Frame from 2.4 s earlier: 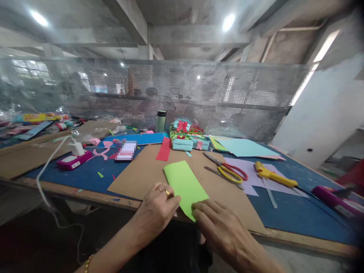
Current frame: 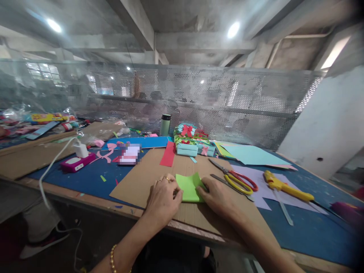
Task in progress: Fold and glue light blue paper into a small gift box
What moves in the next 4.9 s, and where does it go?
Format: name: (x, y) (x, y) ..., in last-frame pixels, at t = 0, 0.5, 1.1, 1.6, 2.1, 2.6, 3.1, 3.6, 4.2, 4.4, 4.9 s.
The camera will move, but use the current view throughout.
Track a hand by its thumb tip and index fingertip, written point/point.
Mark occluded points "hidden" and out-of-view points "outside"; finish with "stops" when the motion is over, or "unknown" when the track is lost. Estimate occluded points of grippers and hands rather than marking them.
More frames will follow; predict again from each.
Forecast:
lime green folded paper: (189, 188) (190, 189) (191, 189) (190, 189) (188, 191) (187, 189) (196, 190) (192, 201) (191, 193) stops
left hand: (179, 190)/(180, 195) (183, 191)/(185, 187) (182, 192)/(183, 190) (183, 191)/(182, 191) (180, 193)/(182, 190) (181, 189)/(174, 185) (179, 198)/(182, 199) (172, 218)/(184, 213) (174, 202)/(175, 197) (174, 199)/(175, 185) (171, 202)/(176, 186)
right hand: (201, 188)/(204, 193) (200, 187)/(204, 193) (201, 188)/(204, 194) (202, 188)/(204, 190) (198, 189)/(194, 193) (195, 190)/(193, 194) (215, 198)/(207, 197) (211, 225)/(197, 221) (203, 205)/(211, 219) (202, 203)/(207, 211) (203, 203)/(201, 191)

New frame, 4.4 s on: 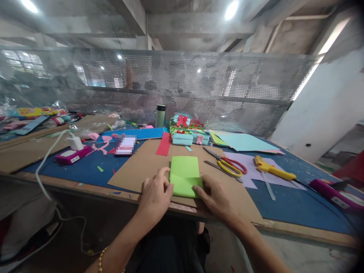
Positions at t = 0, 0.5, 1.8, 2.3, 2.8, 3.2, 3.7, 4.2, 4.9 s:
left hand: (170, 183)/(171, 171) (167, 187)/(172, 172) (170, 191)/(175, 187) (172, 194)/(180, 182) (176, 194)/(179, 184) (189, 207)/(177, 184) (189, 213)/(178, 184) (185, 219)/(179, 186) (173, 185)/(169, 187)
right hand: (195, 185)/(200, 192) (197, 186)/(195, 175) (196, 184)/(194, 176) (195, 185)/(193, 175) (195, 184)/(194, 176) (200, 186)/(196, 176) (183, 210)/(181, 187) (191, 202)/(199, 173) (170, 216)/(167, 206)

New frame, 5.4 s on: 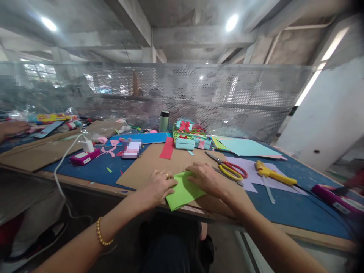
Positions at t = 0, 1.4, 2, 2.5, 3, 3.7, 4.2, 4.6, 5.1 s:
lime green folded paper: (184, 190) (178, 191) (175, 183) (178, 184) (178, 184) (182, 187) (187, 168) (186, 167) (190, 170)
left hand: (173, 189)/(178, 186) (174, 213)/(175, 189) (170, 187)/(170, 188) (170, 189)/(179, 187) (169, 189)/(178, 187) (178, 167)/(175, 169) unknown
right hand: (190, 176)/(188, 175) (195, 197)/(187, 195) (188, 182)/(191, 189) (191, 178)/(191, 181) (183, 171)/(184, 172) (187, 169)/(189, 169) (196, 149)/(200, 158) (194, 152)/(196, 155) (193, 156)/(194, 159)

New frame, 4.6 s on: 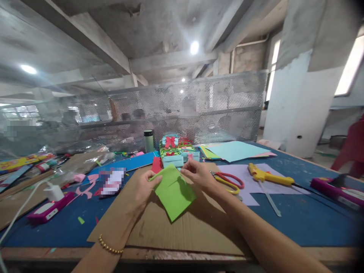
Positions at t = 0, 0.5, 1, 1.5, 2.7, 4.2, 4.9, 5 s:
lime green folded paper: (174, 193) (179, 195) (181, 208) (177, 213) (176, 217) (175, 226) (177, 224) (178, 222)
left hand: (166, 176)/(160, 180) (169, 181)/(166, 181) (175, 185)/(174, 186) (173, 186)/(167, 188) (173, 185)/(170, 191) (173, 188)/(170, 193) (174, 188)/(173, 192) (174, 189)/(173, 192)
right hand: (180, 171)/(183, 174) (179, 177)/(181, 180) (175, 183)/(176, 186) (175, 187)/(177, 189) (170, 184)/(173, 184) (171, 186)/(176, 189) stops

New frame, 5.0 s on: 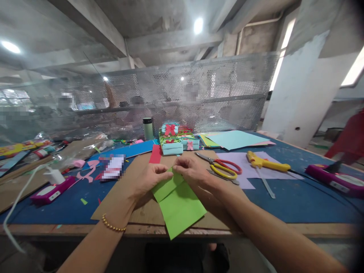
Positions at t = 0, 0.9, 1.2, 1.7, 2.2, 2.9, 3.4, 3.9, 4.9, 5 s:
lime green folded paper: (178, 203) (176, 194) (176, 195) (177, 191) (177, 193) (180, 196) (180, 198) (177, 202) (171, 200) (171, 200)
left hand: (175, 173)/(174, 176) (170, 172)/(163, 177) (170, 172)/(164, 178) (168, 171)/(162, 175) (167, 171)/(160, 177) (167, 173)/(164, 176) (168, 172)/(163, 179) (170, 174)/(165, 182) (168, 174)/(161, 180) (167, 174)/(159, 180)
right hand: (175, 170)/(176, 172) (171, 172)/(181, 176) (170, 173)/(181, 176) (172, 170)/(182, 174) (171, 171)/(182, 175) (173, 164)/(183, 170) (173, 164)/(186, 171) (169, 167)/(177, 174) (175, 174)/(184, 179) (174, 174)/(184, 179)

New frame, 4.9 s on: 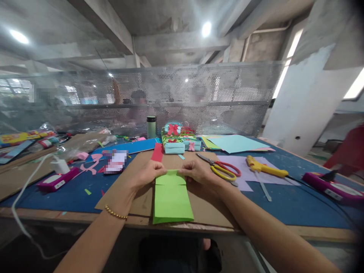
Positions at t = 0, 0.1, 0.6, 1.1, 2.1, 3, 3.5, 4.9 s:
lime green folded paper: (172, 196) (173, 196) (170, 199) (172, 201) (178, 200) (175, 190) stops
left hand: (171, 171)/(163, 177) (170, 171)/(161, 177) (174, 175)/(170, 179) (175, 173)/(170, 179) (165, 196)/(170, 203) (176, 210)/(173, 189) (171, 203)/(176, 193) (166, 200)/(178, 189)
right hand: (177, 172)/(185, 177) (176, 172)/(185, 177) (174, 175)/(181, 179) (175, 171)/(178, 175) (200, 208)/(188, 203) (189, 194)/(189, 189) (190, 192)/(190, 187) (188, 211)/(180, 200)

